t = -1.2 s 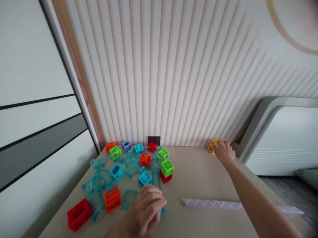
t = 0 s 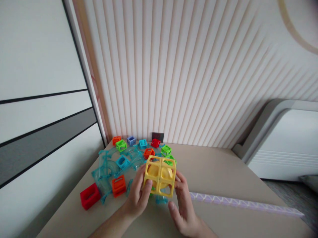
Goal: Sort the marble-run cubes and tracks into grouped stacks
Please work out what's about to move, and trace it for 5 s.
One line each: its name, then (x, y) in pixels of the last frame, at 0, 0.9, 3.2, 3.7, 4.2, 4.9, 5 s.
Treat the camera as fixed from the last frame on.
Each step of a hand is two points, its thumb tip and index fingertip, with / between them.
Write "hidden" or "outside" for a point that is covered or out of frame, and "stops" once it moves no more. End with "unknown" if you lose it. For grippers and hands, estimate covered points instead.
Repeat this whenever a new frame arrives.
yellow marble-run cube: (154, 167) (163, 178) (131, 150) (129, 152) stops
yellow marble-run cube: (151, 184) (158, 192) hidden (114, 154) (115, 155) (114, 157) (113, 157)
yellow marble-run cube: (168, 171) (178, 174) (164, 186) (161, 188) (161, 188) (158, 188) (158, 188)
yellow marble-run cube: (165, 188) (175, 193) (174, 197) (171, 199) (171, 197) (166, 197) (166, 196)
left hand: (149, 181)/(151, 166) (156, 196)/(160, 180) (127, 152)/(134, 148) (119, 154)/(119, 156) (116, 160)/(116, 159) (115, 160)/(116, 154) (116, 160)/(115, 158)
right hand: (170, 203)/(168, 188) (181, 183)/(174, 172) (170, 198)/(169, 185) (168, 200)/(166, 188) (168, 197)/(164, 186) (165, 197)/(162, 187) (164, 197)/(162, 187)

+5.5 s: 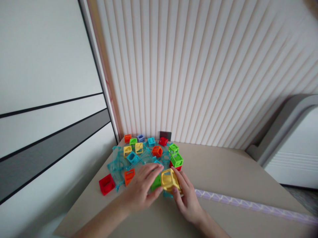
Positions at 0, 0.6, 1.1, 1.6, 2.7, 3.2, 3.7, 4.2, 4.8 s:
yellow marble-run cube: (168, 179) (136, 171) (116, 156) (119, 158) stops
yellow marble-run cube: (176, 187) (174, 184) (162, 155) (164, 157) (167, 156) stops
purple and white snake puzzle: (248, 206) (248, 206) (248, 206) (248, 206) (255, 208) (281, 199) (266, 174) (183, 155) (179, 165)
left hand: (159, 187)/(164, 168) (134, 178)/(135, 161) (117, 157)/(116, 153) (119, 162)/(120, 156) (119, 158)/(118, 147) (152, 173)/(157, 164) (177, 177)/(180, 164) (157, 152)/(161, 151) (166, 168)/(167, 165)
right hand: (173, 187)/(171, 170) (170, 189)/(168, 175) (157, 158)/(158, 150) (160, 162)/(160, 155) (213, 197)/(209, 192) (247, 181)/(271, 182) outside (204, 160)/(197, 157) (192, 167)/(186, 169)

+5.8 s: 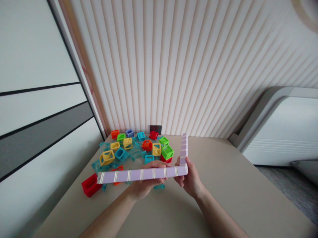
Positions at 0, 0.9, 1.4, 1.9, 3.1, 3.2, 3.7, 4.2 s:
purple and white snake puzzle: (170, 172) (163, 166) (166, 166) (166, 165) stops
left hand: (162, 179)/(164, 167) (151, 155)/(155, 156) (159, 163)/(161, 158) (154, 158)/(158, 154) (152, 157)/(157, 153) (148, 154)/(154, 153) (149, 155)/(154, 156) (149, 155)/(155, 159)
right hand: (186, 156)/(179, 169) (175, 171)/(169, 165) (176, 165)/(170, 162) (173, 163)/(171, 160) (175, 160)/(177, 157) (175, 160)/(178, 155) (172, 162)/(179, 154) (173, 164)/(181, 157)

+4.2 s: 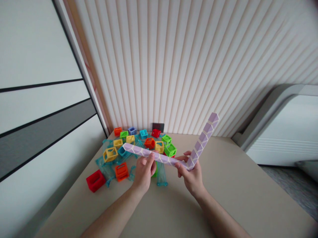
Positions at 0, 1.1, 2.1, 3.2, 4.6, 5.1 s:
purple and white snake puzzle: (171, 161) (173, 159) (171, 158) (169, 165) (160, 159) (157, 160)
left hand: (153, 152)/(159, 157) (159, 154)/(161, 156) (162, 156)/(161, 155) (167, 161)/(166, 161) (168, 164)/(164, 156) (170, 161)/(163, 162)
right hand: (177, 162)/(185, 155) (178, 159)/(186, 152) (174, 168)/(177, 167) (170, 168)/(174, 163) (179, 159)/(175, 160) (177, 159)/(176, 157)

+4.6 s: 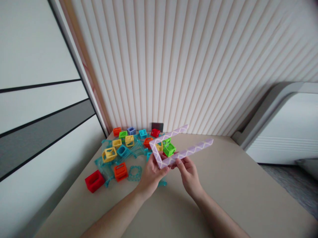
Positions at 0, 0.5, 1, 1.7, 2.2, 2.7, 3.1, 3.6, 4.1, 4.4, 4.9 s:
purple and white snake puzzle: (158, 159) (156, 160) (154, 155) (155, 154) (156, 155) (158, 155) (157, 153) (156, 158) (159, 154) (152, 151) (149, 148)
left hand: (167, 164)/(163, 155) (168, 160)/(162, 162) (164, 157)/(162, 161) (160, 159)/(162, 155) (161, 160)/(164, 158) (161, 159)/(165, 163) (157, 155)/(159, 167) (154, 154)/(166, 157) (158, 156)/(164, 154) (155, 154)/(159, 157) (150, 147)/(152, 148)
right hand: (178, 159)/(174, 160) (176, 158)/(175, 157) (175, 166)/(170, 160) (190, 154)/(190, 146) (192, 153)/(193, 148) (190, 152)/(192, 146) (185, 152)/(181, 157) (190, 151)/(186, 149) (186, 152)/(183, 151) (176, 158)/(173, 157) (172, 183)/(170, 169)

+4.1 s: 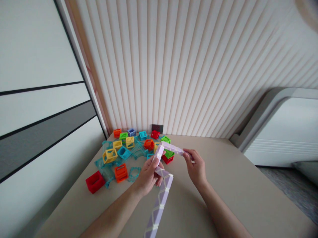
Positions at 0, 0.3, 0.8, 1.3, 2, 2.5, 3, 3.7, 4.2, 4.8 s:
purple and white snake puzzle: (158, 155) (152, 152) (149, 149) (149, 147) (163, 156) (179, 178) (168, 165) (152, 158) (152, 156) (159, 155)
left hand: (158, 157)/(164, 155) (155, 155)/(158, 158) (150, 148)/(152, 149) (157, 154)/(153, 147) (164, 165)/(165, 154) (175, 185)/(178, 174) (167, 171)/(165, 158) (150, 156)/(148, 146) (147, 151)/(145, 144) (150, 149)/(153, 143)
right hand: (184, 153)/(182, 152) (175, 159)/(172, 159) (171, 183)/(169, 170) (175, 168)/(170, 159) (181, 211)/(179, 186) (166, 133)/(172, 145) unknown

